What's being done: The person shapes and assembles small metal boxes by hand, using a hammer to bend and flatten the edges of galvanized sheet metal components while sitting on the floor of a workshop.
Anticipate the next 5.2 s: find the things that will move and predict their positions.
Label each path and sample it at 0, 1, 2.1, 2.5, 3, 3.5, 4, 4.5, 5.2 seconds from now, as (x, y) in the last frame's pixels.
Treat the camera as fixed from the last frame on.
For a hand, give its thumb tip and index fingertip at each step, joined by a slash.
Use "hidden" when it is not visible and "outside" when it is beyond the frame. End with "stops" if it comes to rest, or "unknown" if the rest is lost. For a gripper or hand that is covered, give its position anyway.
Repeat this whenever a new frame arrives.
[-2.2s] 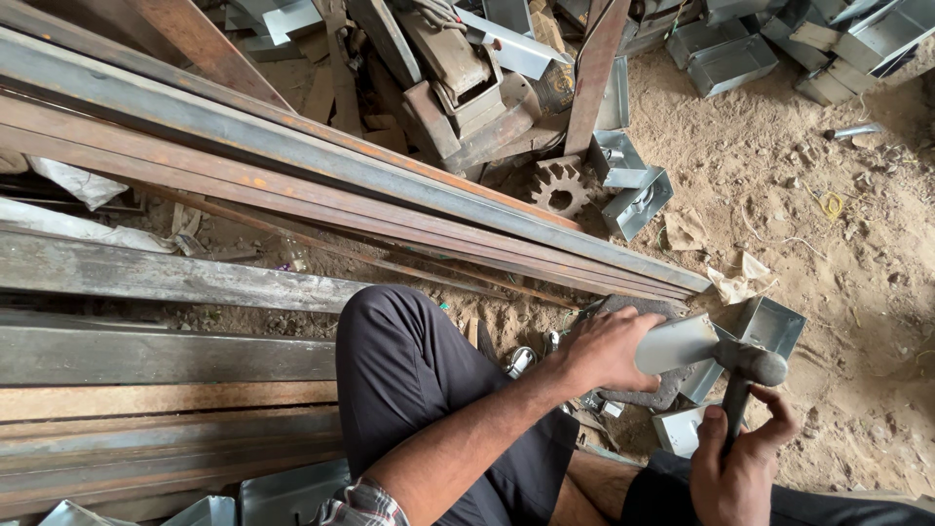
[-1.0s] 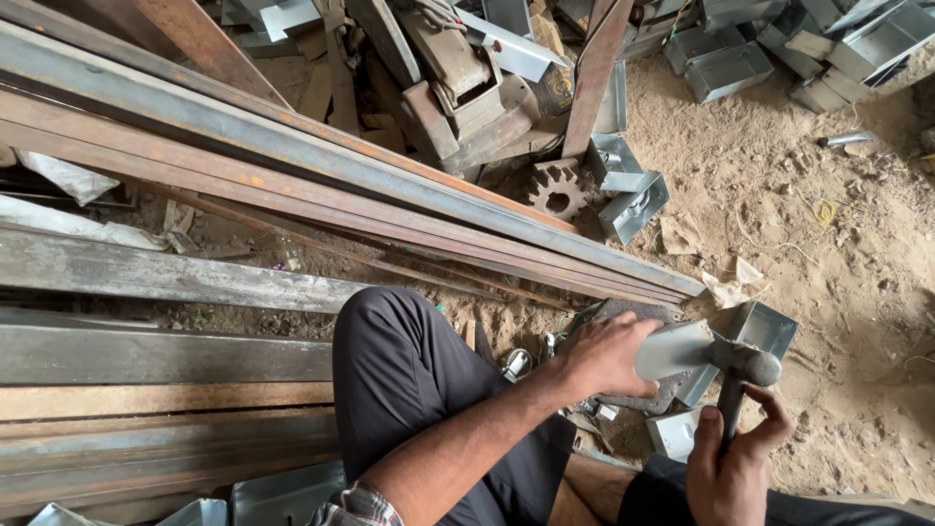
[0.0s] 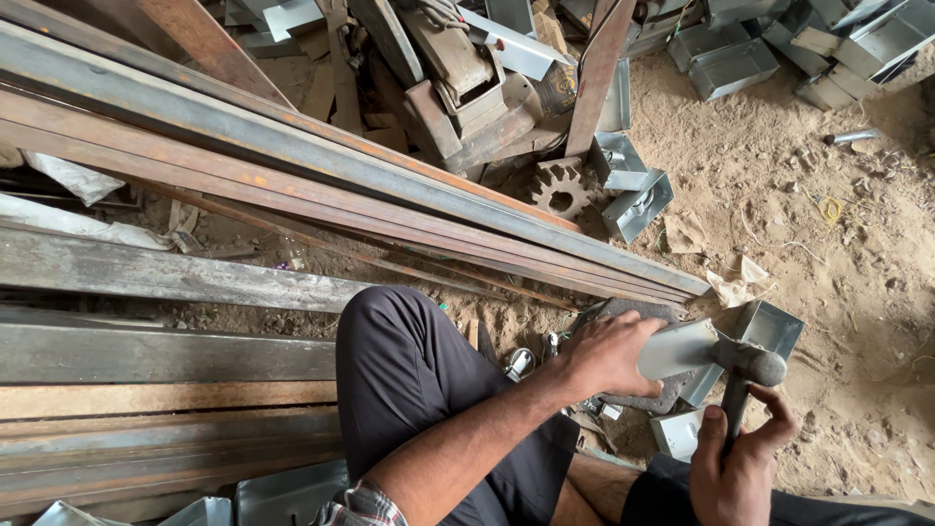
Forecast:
ball-peen hammer: (735, 397) (737, 398) (768, 409) (751, 404) (738, 400) (744, 405) (737, 398) stops
right hand: (715, 410)/(762, 395) (717, 409)/(761, 395) (749, 421)/(794, 408) (733, 413)/(779, 400) (722, 413)/(766, 397) (728, 419)/(769, 404) (718, 411)/(765, 395) (713, 409)/(760, 397) (703, 412)/(762, 398)

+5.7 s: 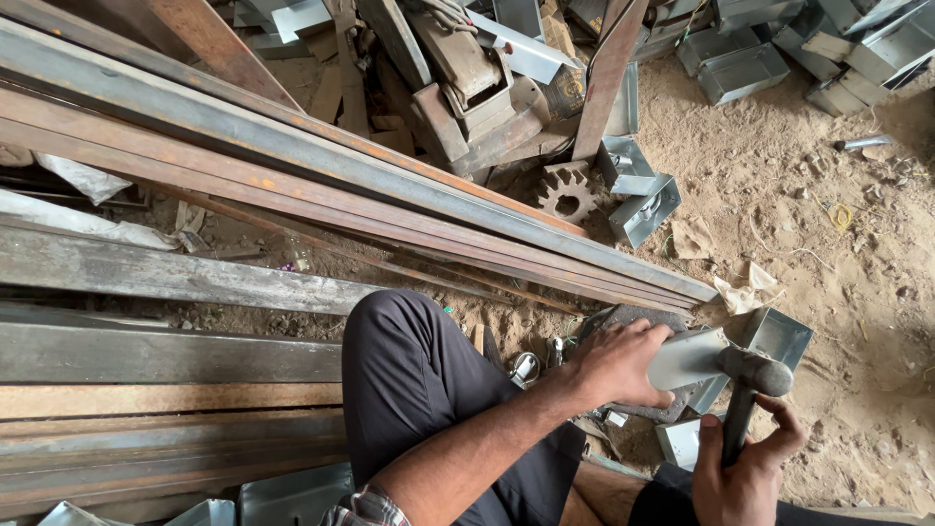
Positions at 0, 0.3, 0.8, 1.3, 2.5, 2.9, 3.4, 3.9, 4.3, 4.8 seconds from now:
ball-peen hammer: (739, 406) (739, 407) (739, 406) (748, 405) (749, 408) (751, 410) (757, 417) (781, 407) (746, 394) (769, 407)
galvanized sheet metal box: (685, 359) (685, 359) (686, 358) (688, 361) (690, 362) (692, 362) (694, 365) (681, 347) (687, 350) (683, 334)
left hand: (667, 408)/(658, 337) (666, 408)/(657, 339) (665, 406)/(658, 340) (670, 408)/(660, 339) (672, 408)/(661, 338) (673, 409)/(664, 338) (673, 410)/(666, 340) (673, 386)/(665, 325) (666, 396)/(664, 328) (671, 382)/(650, 320)
right hand: (712, 418)/(769, 404) (711, 419)/(768, 406) (712, 417)/(768, 403) (729, 424)/(782, 414) (727, 421)/(781, 405) (732, 422)/(778, 411) (736, 425)/(787, 416) (754, 418)/(808, 409) (723, 410)/(769, 395) (742, 417)/(795, 408)

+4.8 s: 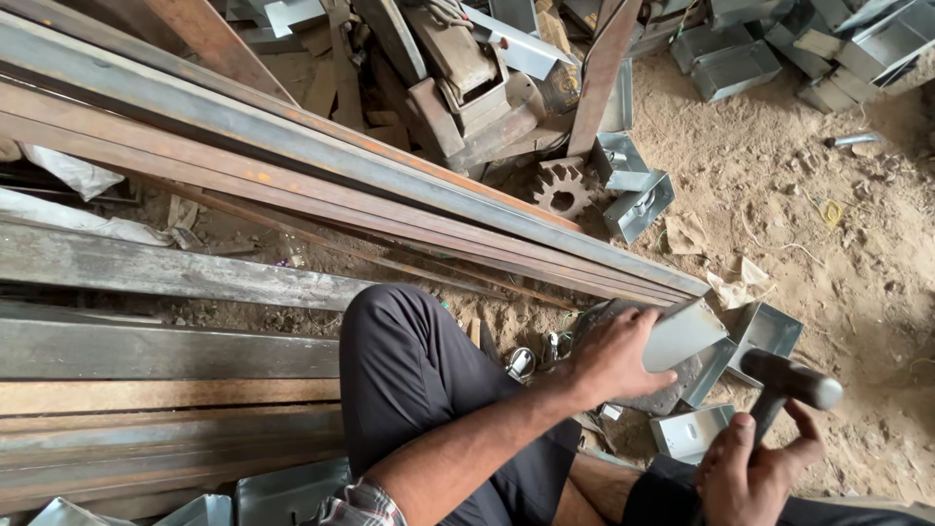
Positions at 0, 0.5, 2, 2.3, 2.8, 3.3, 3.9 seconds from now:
ball-peen hammer: (765, 409) (755, 414) (767, 400) (774, 394) (791, 398) (803, 397) (753, 404)
galvanized sheet metal box: (681, 336) (686, 349) (656, 341) (653, 332) (657, 332) (663, 333) (667, 340)
left hand: (668, 383)/(649, 322) (676, 396)/(668, 316) (642, 281)/(616, 275) (662, 304)/(622, 267) (649, 283)/(616, 275) (651, 292)/(613, 275) (657, 294)/(631, 278)
right hand: (739, 418)/(791, 411) (728, 420)/(774, 413) (732, 393)/(756, 391) (763, 400)/(784, 388) (777, 406)/(823, 396) (762, 378)/(771, 384) (723, 389)/(724, 389)

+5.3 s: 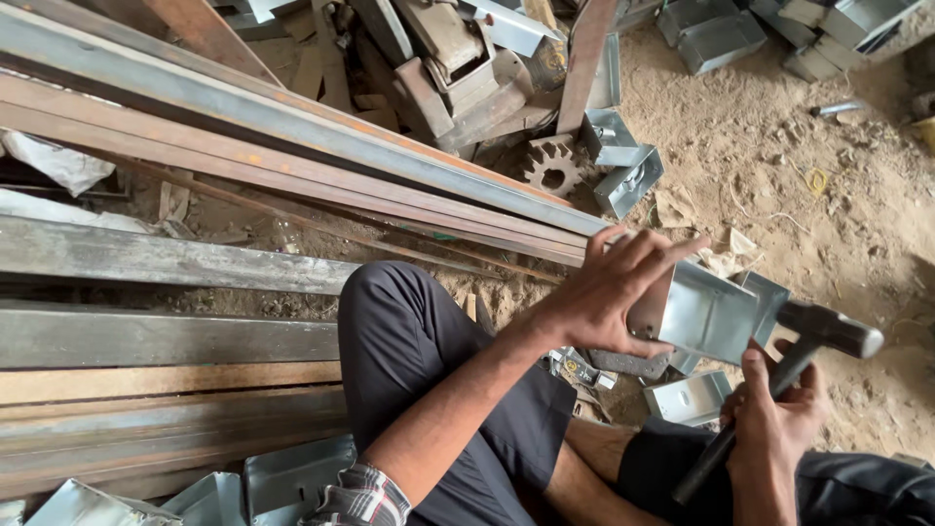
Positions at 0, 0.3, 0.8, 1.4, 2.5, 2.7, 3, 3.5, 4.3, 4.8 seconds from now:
ball-peen hammer: (790, 367) (822, 384) (832, 380) (826, 380) (758, 383) (782, 367) (745, 367) (733, 388) (739, 375) (748, 343)
galvanized sheet metal box: (697, 311) (703, 349) (720, 372) (667, 410) (669, 319) (676, 324) (668, 316) (674, 328) (631, 335) (632, 308)
left hand: (673, 365)/(703, 246) (666, 393)/(712, 287) (687, 432)/(746, 371) (654, 436)/(698, 330) (666, 370)/(655, 268) (669, 373)/(660, 272) (660, 370)/(650, 267) (665, 381)/(659, 277) (643, 370)/(617, 291) (619, 316)/(620, 283)
right hand: (751, 358)/(773, 350) (760, 354)/(814, 367) (777, 368)/(817, 369) (755, 380)/(820, 351) (739, 395)/(776, 376) (760, 387)/(813, 369) (732, 386)/(771, 370) (717, 396)/(767, 385) (722, 386)/(765, 368) (736, 357)/(773, 340)

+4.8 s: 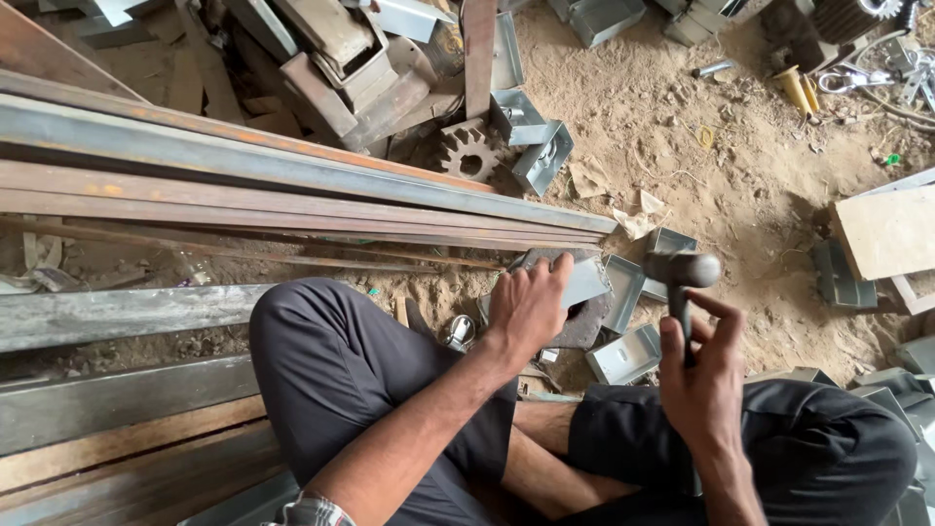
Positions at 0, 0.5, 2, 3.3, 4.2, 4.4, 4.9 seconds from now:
ball-peen hammer: (679, 307) (644, 288) (616, 344) (628, 340) stops
left hand: (562, 296)/(559, 264) (552, 285)/(555, 266) (562, 322)/(563, 280) (579, 321)/(562, 283) stops
right hand: (670, 323)/(701, 301) (633, 304)/(656, 280) (606, 355)/(634, 337) (616, 352)/(647, 339) stops

